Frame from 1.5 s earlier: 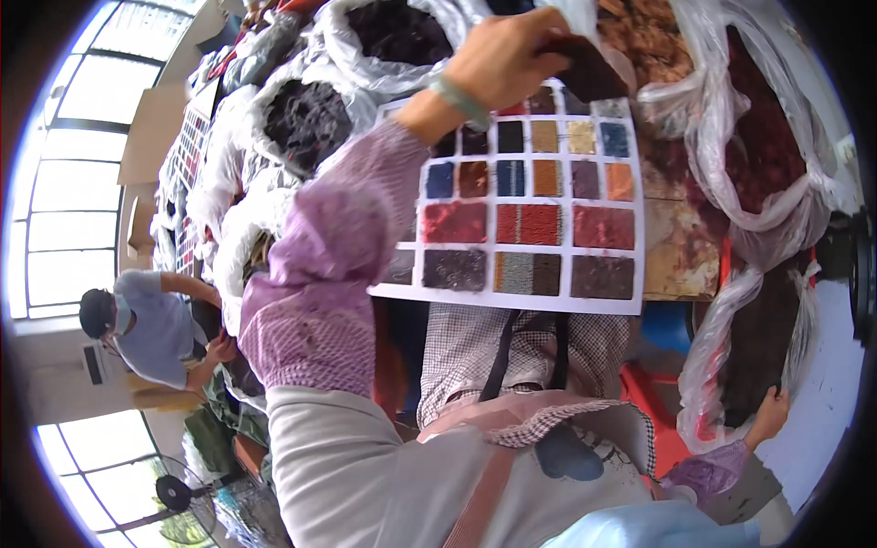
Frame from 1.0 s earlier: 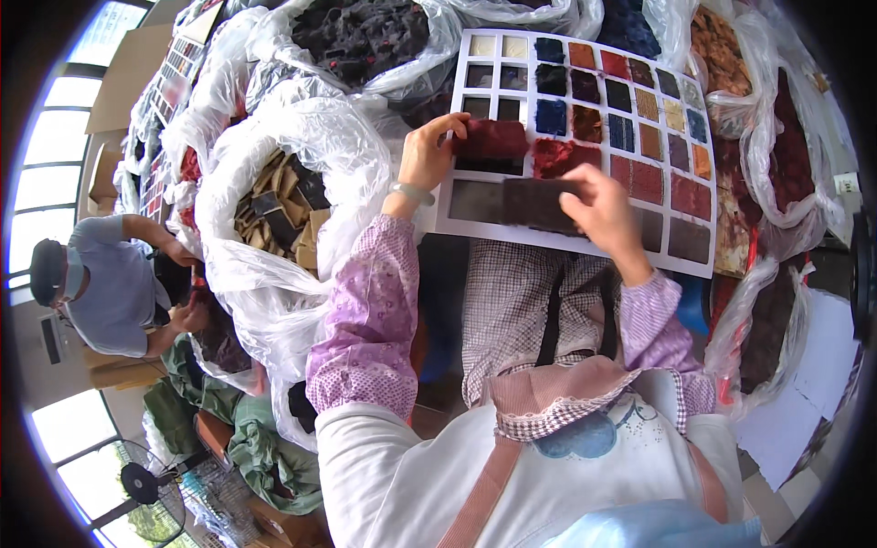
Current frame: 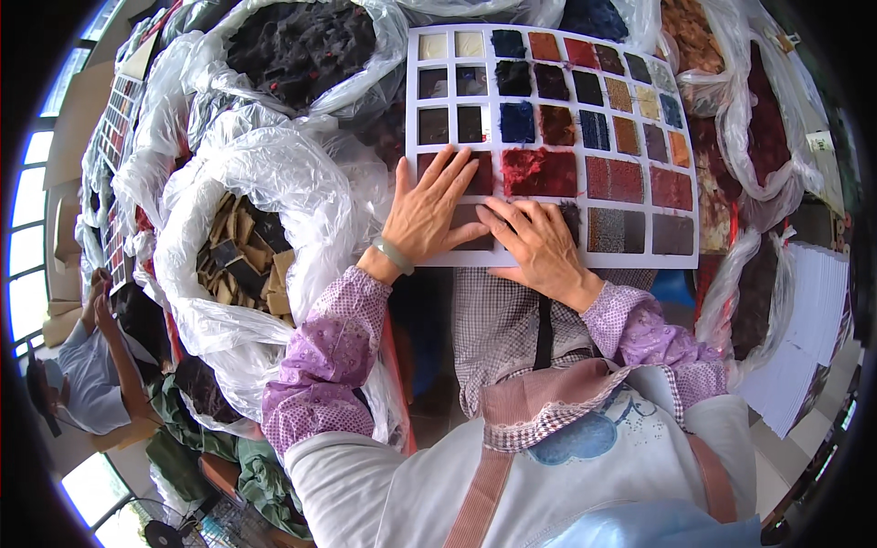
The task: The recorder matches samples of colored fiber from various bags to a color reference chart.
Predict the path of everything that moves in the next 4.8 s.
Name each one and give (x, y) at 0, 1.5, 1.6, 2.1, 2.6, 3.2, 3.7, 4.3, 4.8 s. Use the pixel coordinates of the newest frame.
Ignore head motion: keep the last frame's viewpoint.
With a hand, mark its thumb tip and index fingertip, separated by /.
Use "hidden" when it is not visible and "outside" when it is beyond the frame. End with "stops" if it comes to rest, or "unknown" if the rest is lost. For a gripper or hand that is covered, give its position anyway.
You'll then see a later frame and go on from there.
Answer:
dark blue square swatch: hidden hidden hidden outside outside outside (435, 62) (434, 121) (438, 106)
orange square swatch: hidden (703, 27) (710, 40) (717, 49) (728, 57) outside (555, 95) (470, 125) (471, 111)
left hand: (483, 222)/(474, 159) outside outside outside outside outside (409, 89)/(408, 50) (421, 117)/(439, 101) (438, 140)/(446, 115)
right hand: (498, 272)/(486, 212) (704, 46)/(705, 45) (712, 57)/(712, 54) (714, 66)/(710, 56) (725, 72)/(727, 68) outside (556, 104)/(561, 99) (461, 116)/(459, 108) (474, 122)/(476, 112)

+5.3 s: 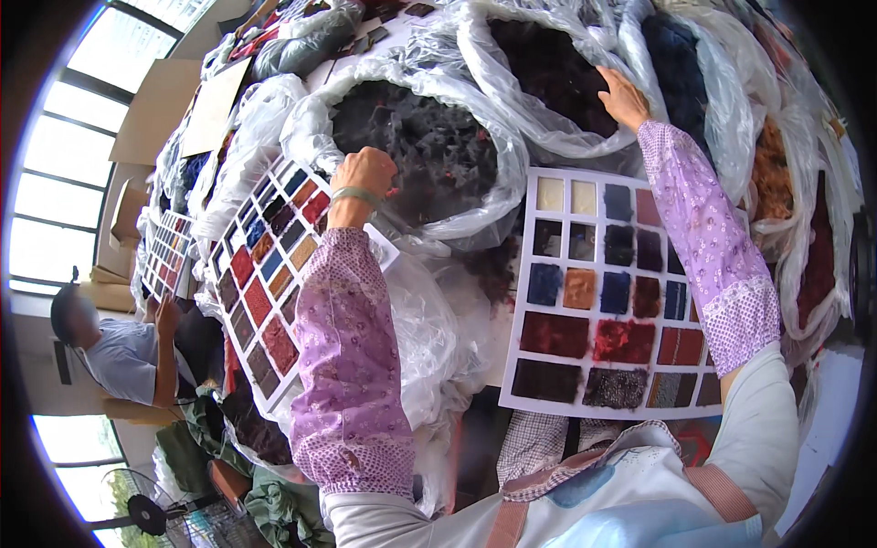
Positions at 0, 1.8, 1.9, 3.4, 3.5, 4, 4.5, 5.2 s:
dark gray square swatch: hidden (528, 225) (524, 221) (549, 241) stops
dark purple square swatch: hidden (576, 224) (573, 225) (579, 247) stops
tan square swatch: hidden hidden hidden hidden (342, 416) (406, 435) (599, 207) (582, 200)
left hand: (386, 169)/(390, 168) (502, 213)/(511, 201) (500, 209)/(513, 198) (426, 484)/(412, 482) (457, 474)/(440, 468) (435, 461)/(429, 456) (388, 469)/(389, 470) (518, 189)/(516, 168)
right hand: (603, 88)/(598, 71) (583, 200)/(577, 188) (575, 201)/(569, 189) (366, 362)/(368, 351) (375, 371)/(375, 360) (458, 298)/(428, 286) (603, 167)/(601, 159) (559, 172)/(557, 169)

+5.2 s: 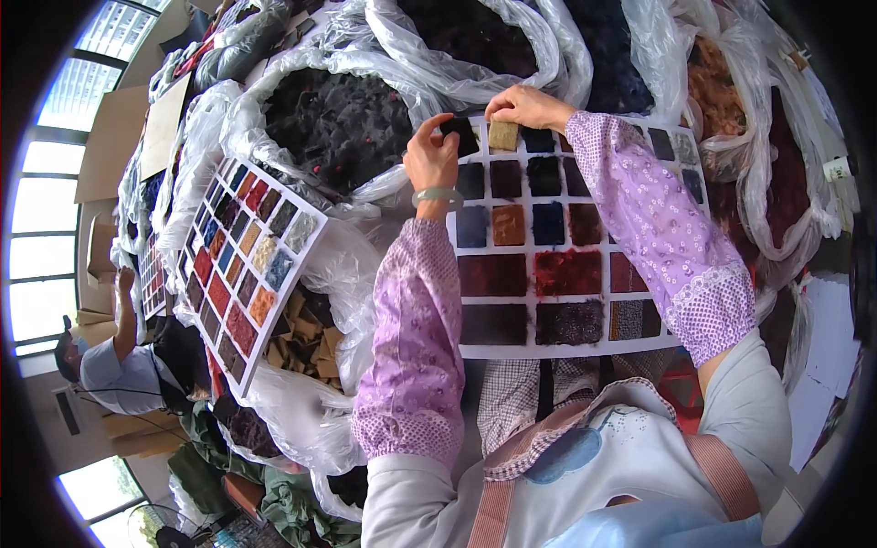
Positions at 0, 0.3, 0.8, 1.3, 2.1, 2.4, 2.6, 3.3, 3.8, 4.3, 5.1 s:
white swatch chart: (244, 263) (244, 263) (244, 263) (244, 263) (244, 263) (244, 263) (244, 263) (244, 263) (284, 237) (578, 213) (576, 182)
left hand: (450, 141)/(446, 122) (465, 135)/(459, 117) (471, 155)/(474, 133) (475, 159)/(474, 118) (485, 166)/(480, 148) (473, 197)/(473, 171) (339, 310)/(327, 294) (220, 341)/(213, 345) (296, 355)/(292, 327) (424, 332)/(412, 305) (467, 214)/(419, 174)
right hand: (494, 120)/(493, 118) (501, 131)/(497, 123) (507, 139)/(488, 126) (515, 136)/(504, 123) (517, 137)/(501, 131) (527, 154)/(516, 122) (544, 195)/(534, 152) (339, 281)/(343, 280) (347, 237)/(352, 222) (702, 227)/(697, 202) (755, 270)/(760, 261)

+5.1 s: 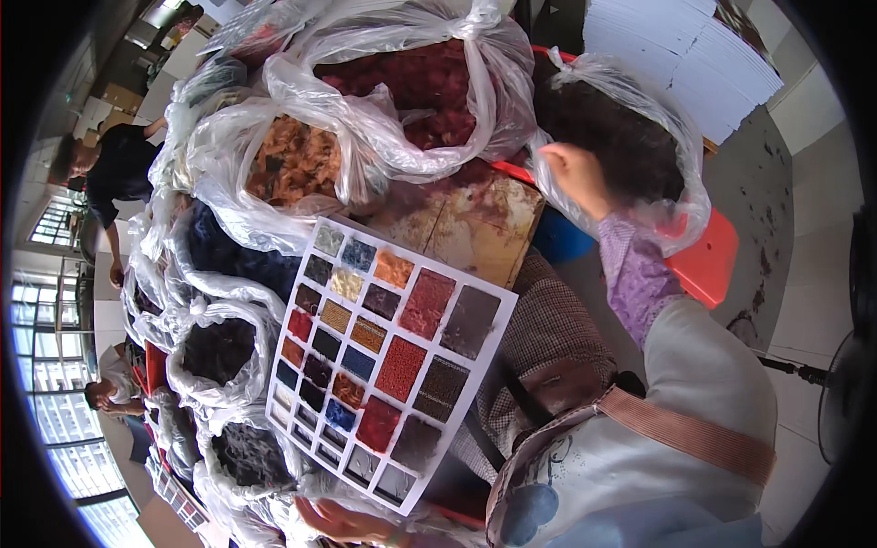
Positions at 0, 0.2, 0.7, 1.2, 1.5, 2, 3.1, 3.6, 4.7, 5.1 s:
burgundy rectangular swatch: hidden hidden hidden hidden hidden hidden (443, 199) (473, 167) (394, 455) (394, 461)
dark brown rectangular swatch: hidden hidden hidden hidden hidden hidden (605, 131) (491, 164) (433, 484) (430, 484)
left hand: (318, 511)/(295, 509) (295, 328)/(290, 312) (434, 145)/(436, 139) (423, 146)/(420, 136) (424, 150)/(422, 134) (465, 203)/(446, 211) (435, 208)/(433, 190) (469, 181)/(467, 165) (377, 468)/(367, 461) (408, 470)/(377, 465)
right hand: (529, 165)/(522, 153) (609, 151)/(615, 129) (621, 161)/(626, 143) (619, 143)/(616, 129) (630, 144)/(626, 129) (637, 148)/(630, 129) (612, 127)/(607, 110) (521, 152)/(507, 143) (435, 467)/(430, 467) (450, 471)/(425, 471)

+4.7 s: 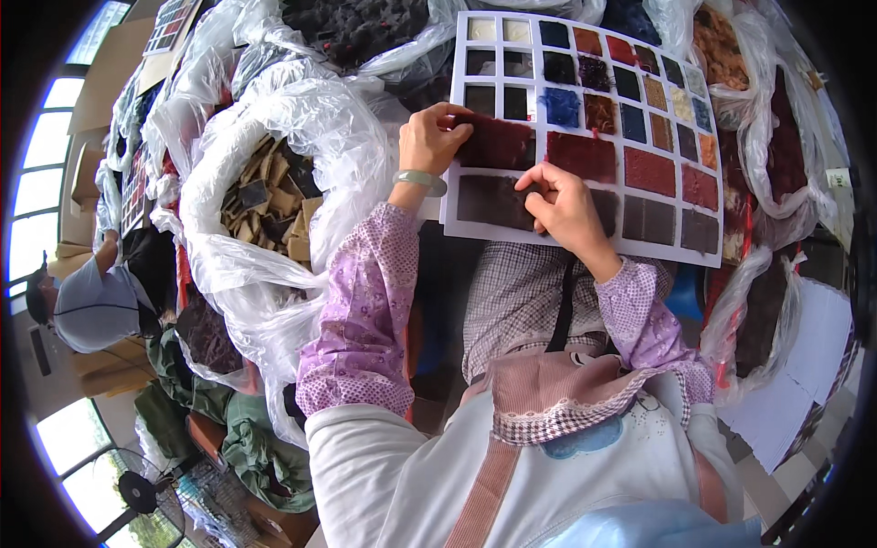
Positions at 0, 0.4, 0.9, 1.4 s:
burgundy rectangular swatch: (495, 142) (499, 143) (495, 129) (486, 121)
dark brown rectangular swatch: (495, 201) (497, 198) (494, 181) (482, 173)
left hand: (464, 126)/(463, 112) (485, 165)/(481, 123) (499, 216)/(493, 145) (476, 226)/(458, 145)
right hand: (531, 196)/(525, 190) (526, 217)/(526, 184) (520, 219)/(509, 186) (663, 253)/(707, 201)

